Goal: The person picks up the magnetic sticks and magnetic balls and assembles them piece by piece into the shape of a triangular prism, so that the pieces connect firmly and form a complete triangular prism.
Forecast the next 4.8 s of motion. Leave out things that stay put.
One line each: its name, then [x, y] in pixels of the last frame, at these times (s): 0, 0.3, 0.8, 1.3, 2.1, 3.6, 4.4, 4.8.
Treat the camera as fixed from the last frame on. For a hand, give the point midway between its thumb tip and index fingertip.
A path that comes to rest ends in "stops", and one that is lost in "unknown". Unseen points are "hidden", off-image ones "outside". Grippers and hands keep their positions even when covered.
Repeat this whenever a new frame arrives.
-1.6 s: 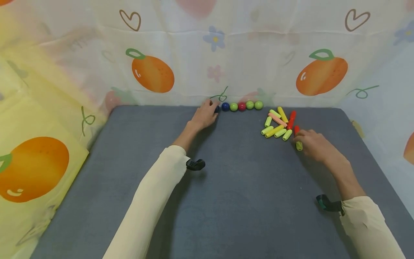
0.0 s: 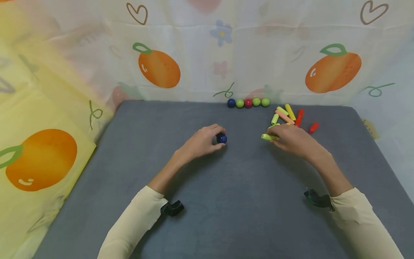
dark blue magnetic ball: [222, 139] [226, 149] [228, 151] [225, 151] stops
light green magnetic stick: [268, 137] [250, 145] [239, 150] stops
green magnetic ball: [265, 102] [265, 102] [265, 102] [265, 102] [265, 102] [258, 135] [248, 149] [248, 148]
left hand: [221, 139] [225, 150] stops
right hand: [264, 141] [247, 146] [235, 152] [232, 154] [237, 146] [251, 137] [239, 152] [238, 152]

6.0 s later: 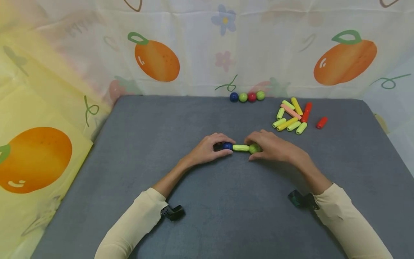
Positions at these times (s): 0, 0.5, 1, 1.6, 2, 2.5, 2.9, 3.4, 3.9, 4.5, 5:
light green magnetic stick: [301, 128] [301, 128] [301, 128] [301, 128] [302, 130] [299, 139] [262, 132] [253, 137] stops
right hand: [242, 152] [245, 152] [244, 153] [294, 130] [301, 135] [291, 141] [256, 135] [247, 136] [247, 136] [254, 99] [255, 98]

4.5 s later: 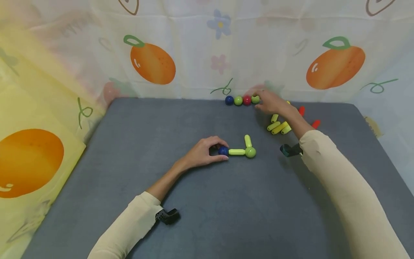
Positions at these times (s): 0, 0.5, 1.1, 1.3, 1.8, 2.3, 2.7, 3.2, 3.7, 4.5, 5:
green magnetic ball: [256, 99] [258, 102] [246, 127] [244, 129] [244, 129] [245, 130] [244, 131] stops
right hand: [249, 102] [250, 101] [238, 126] [237, 128] [237, 129] [238, 130] [239, 133] [238, 133] [238, 134] [256, 125] [282, 130]

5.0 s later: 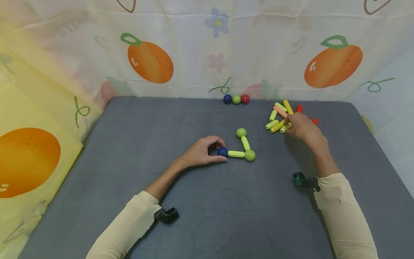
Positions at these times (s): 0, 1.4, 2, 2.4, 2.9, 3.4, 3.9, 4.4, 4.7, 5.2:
light green magnetic stick: [285, 128] [227, 143] [229, 141] [229, 141] [228, 141] [229, 141] stops
light green magnetic stick: [272, 124] [272, 124] [272, 124] [272, 124] [272, 124] [272, 124] [272, 124] [270, 124] [270, 127] [245, 131]
right hand: [280, 129] [223, 142] [236, 130] [234, 136] [233, 133] [233, 133] [233, 136] [262, 123] [266, 127] [242, 132]

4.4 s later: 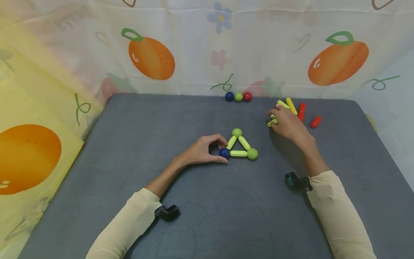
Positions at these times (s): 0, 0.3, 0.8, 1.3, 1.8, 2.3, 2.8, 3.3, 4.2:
light green magnetic stick: [272, 122] [273, 126] [248, 129] [227, 145] stops
light green magnetic stick: [272, 117] [272, 117] [272, 117] [272, 117] [272, 117] [273, 116] [273, 121] [272, 125] [256, 147]
right hand: [264, 121] [268, 125] [244, 130] [223, 146] [222, 147] [264, 117] [269, 121] [267, 126] [253, 149]

